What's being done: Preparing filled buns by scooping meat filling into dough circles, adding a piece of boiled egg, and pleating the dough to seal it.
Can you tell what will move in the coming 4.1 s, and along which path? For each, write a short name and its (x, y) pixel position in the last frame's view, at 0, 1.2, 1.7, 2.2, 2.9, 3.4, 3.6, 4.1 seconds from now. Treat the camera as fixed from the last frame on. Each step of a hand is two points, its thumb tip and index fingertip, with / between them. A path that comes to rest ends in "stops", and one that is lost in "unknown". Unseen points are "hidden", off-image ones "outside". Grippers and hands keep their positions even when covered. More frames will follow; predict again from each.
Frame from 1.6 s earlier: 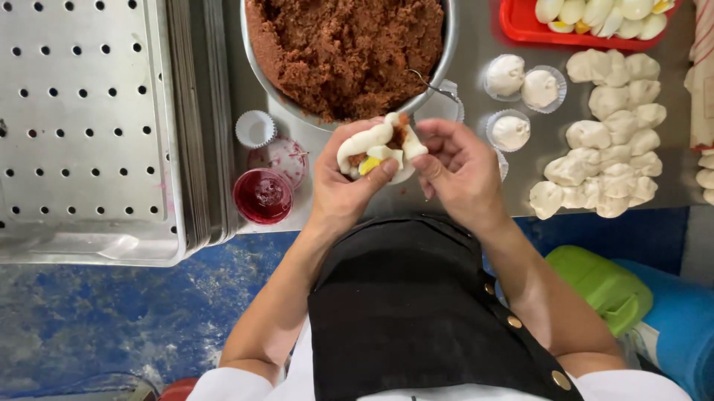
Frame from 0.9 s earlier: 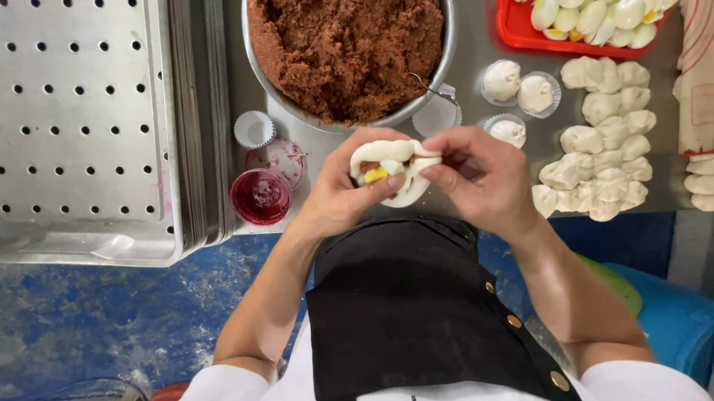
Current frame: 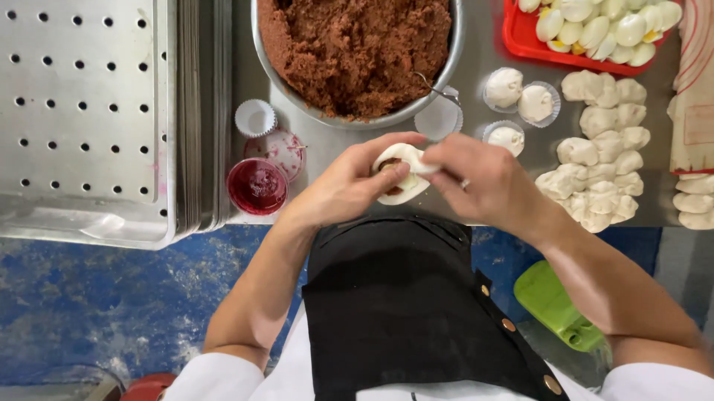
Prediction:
white filled bun: (402, 173) (396, 129) (388, 139) (396, 150) (393, 131) (391, 136) (398, 148) (413, 186)
left hand: (408, 170)/(425, 141) (389, 135)/(390, 104) (358, 150)/(383, 106) (357, 122)/(411, 115) (342, 102)/(401, 100) (359, 114)/(399, 102) (370, 126)/(403, 113) (390, 152)/(421, 170)
right hand: (424, 174)/(423, 158) (406, 150)/(410, 122) (420, 143)/(412, 128) (420, 157)/(417, 141) (421, 132)/(422, 120) (403, 142)/(414, 127) (412, 155)/(412, 139) (427, 193)/(432, 189)

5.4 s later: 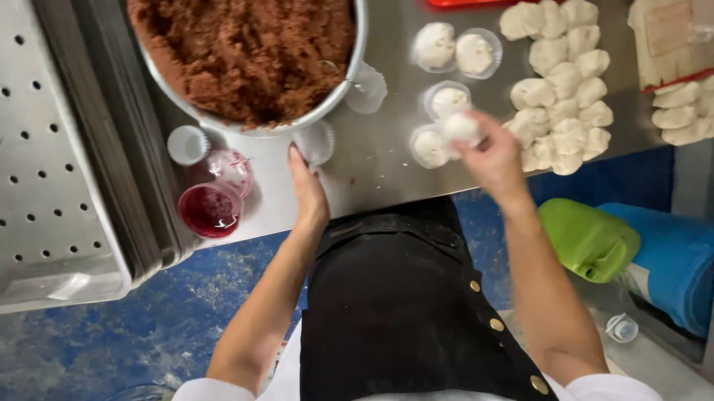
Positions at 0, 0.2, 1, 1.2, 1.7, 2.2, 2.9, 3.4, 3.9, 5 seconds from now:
white filled bun: (461, 129) (506, 119) (470, 142) (323, 189) (83, 221) (113, 200) stops
white filled bun: (430, 146) (430, 146) (392, 175) (196, 230) (116, 265) (136, 263) stops
white filled bun: (448, 101) (448, 101) (448, 101) (448, 101) (448, 101) (448, 101) (436, 170) outside (0, 281) (0, 281)
white filled bun: (434, 46) (434, 46) (434, 46) (434, 46) (434, 46) (434, 46) (469, 42) (218, 74) outside (64, 276)
white filled bun: (475, 53) (475, 53) (475, 53) (475, 53) (475, 53) (475, 53) (492, 73) (278, 105) (62, 249) (31, 216)
left hand: (293, 151)/(296, 140) (377, 154)/(357, 137) (375, 170)/(392, 178) (193, 240)/(215, 229) (145, 257)/(146, 248) (401, 188)/(407, 167) (448, 146)/(445, 166) outside/(28, 299) outside/(3, 302) unknown
right hand: (453, 142)/(464, 113) (499, 127)/(515, 102) (468, 158)/(468, 125) (327, 206)/(309, 175) (118, 233)/(54, 216) (542, 32)/(538, 5) (471, 61)/(480, 31) (239, 106)/(211, 63) (93, 253)/(24, 269) (421, 160)/(426, 148)

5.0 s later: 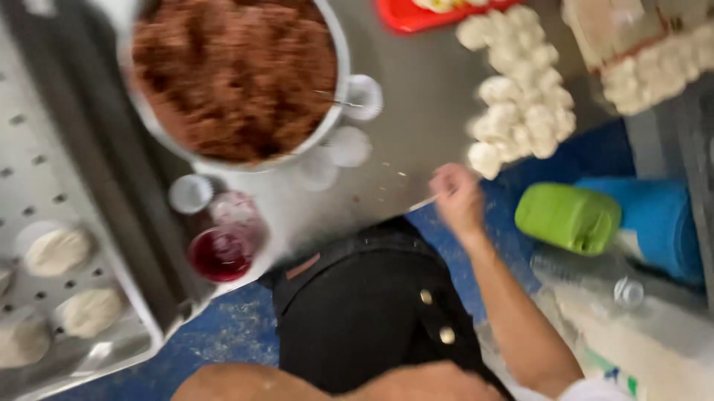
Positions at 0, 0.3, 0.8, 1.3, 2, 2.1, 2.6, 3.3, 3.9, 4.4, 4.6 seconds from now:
white dough piece: (484, 159) (492, 180) (506, 209) (415, 155) (395, 148) (397, 160) (363, 187) (369, 168) (369, 106) (380, 107) (377, 107)
metal spoon: (338, 101) (338, 101) (338, 101) (338, 101) (338, 101) (338, 101) (435, 111) (408, 126) (413, 102) (402, 113) (410, 117)
right hand: (434, 180)/(440, 172) (490, 181)/(498, 176) (489, 148)/(524, 127) (399, 136)/(449, 74) (450, 142)/(451, 117) (413, 175)/(419, 136) (447, 121)/(444, 118) (422, 127)/(413, 125) (429, 123)/(423, 101) (425, 134)/(419, 110) (425, 136)/(418, 111)

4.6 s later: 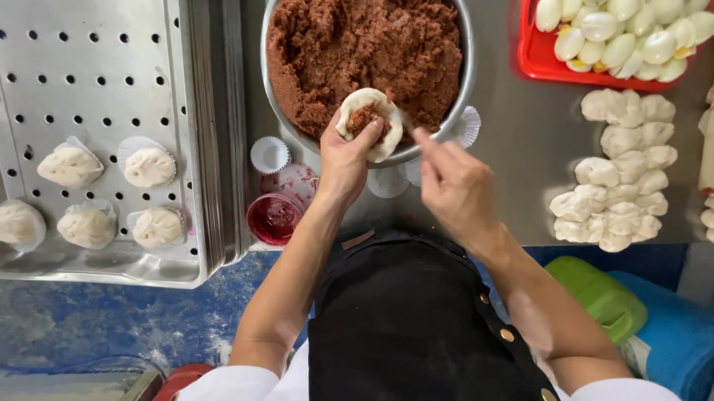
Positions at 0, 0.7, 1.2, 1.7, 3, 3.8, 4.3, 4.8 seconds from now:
white dough piece: (369, 125) (359, 121) (346, 113) (339, 104) (384, 109) (409, 199) (415, 208) (445, 216)
metal spoon: (408, 126) (471, 95) (391, 139) (393, 155) (397, 134) stops
boiled egg wedge: hidden hidden hidden hidden hidden (458, 199) (457, 200) (454, 219)
left hand: (379, 123)/(373, 101) (317, 112)/(355, 95) (297, 112)/(340, 86) (294, 109)/(330, 82) (373, 102)/(379, 86) (407, 190)/(413, 178) (419, 198)/(426, 192) (448, 215)/(453, 197)
right hand: (423, 159)/(415, 132) (485, 152)/(484, 126) (419, 164)/(413, 144) (415, 182)/(403, 160) (581, 42)/(602, 17) (445, 202)/(454, 189) (455, 204)/(459, 190) (464, 233)/(468, 221)

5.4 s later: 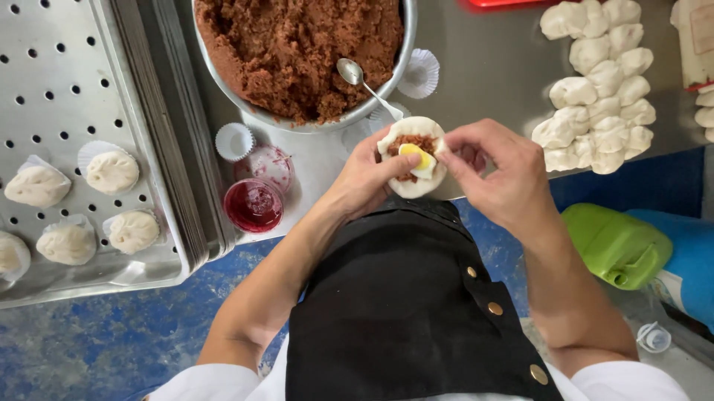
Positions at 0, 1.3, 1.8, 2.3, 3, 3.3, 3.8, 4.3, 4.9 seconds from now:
white dough piece: (413, 156) (411, 143) (417, 157) (411, 164) (395, 134) (398, 131) (390, 143) (382, 145) (380, 134)
left hand: (415, 156)/(422, 129) (418, 152)/(415, 115) (417, 159)/(424, 126) (412, 171)/(425, 136) (387, 140)/(388, 103) (387, 144)/(391, 103) (354, 143)/(387, 98) (343, 120)/(399, 118) (340, 104)/(393, 105)
right hand: (443, 153)/(446, 137) (448, 150)/(455, 138) (439, 161)/(451, 136) (426, 173)/(420, 159) (408, 153)/(409, 123) (407, 153)/(410, 126) (414, 141)/(411, 127) (402, 149)/(405, 125) (400, 136)/(409, 116)

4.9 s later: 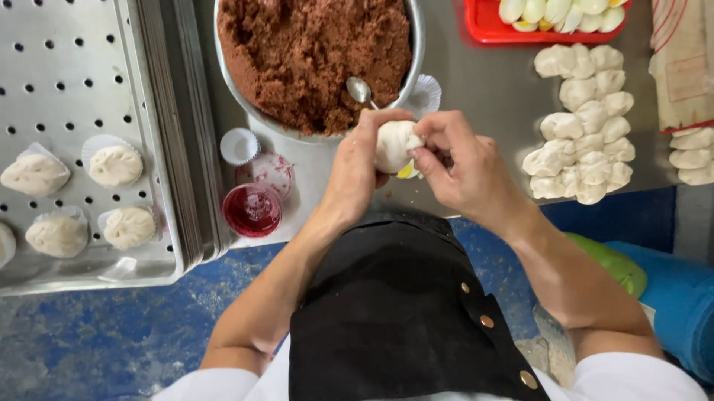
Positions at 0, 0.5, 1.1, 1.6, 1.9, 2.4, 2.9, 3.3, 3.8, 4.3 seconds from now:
white dough piece: (395, 146) (396, 150) (400, 160) (407, 182) (443, 121) (497, 77) (506, 106) stops
white dough piece: (542, 163) (542, 163) (542, 163) (542, 163) (542, 163) (542, 163) (538, 147) (388, 157) (305, 200) (295, 239)
white paper liner: (423, 97) (423, 97) (423, 97) (423, 97) (423, 97) (500, 73) (505, 107) stops
left hand: (361, 115)/(407, 121) (367, 118)/(413, 127) (376, 106)/(427, 134) (377, 144)/(419, 156) (367, 158)/(385, 160) (359, 151)/(389, 163) (386, 144)/(417, 163) (337, 81)/(412, 54) (269, 145)/(334, 80) (261, 182)/(316, 174)
right hand: (414, 148)/(424, 131) (413, 151)/(416, 136) (412, 186)/(415, 130) (397, 209)/(408, 158) (429, 134)/(446, 105) (470, 96)/(502, 64) (539, 151)/(550, 139) (366, 186)/(381, 138) (242, 181)/(277, 114) (323, 240)/(327, 225)

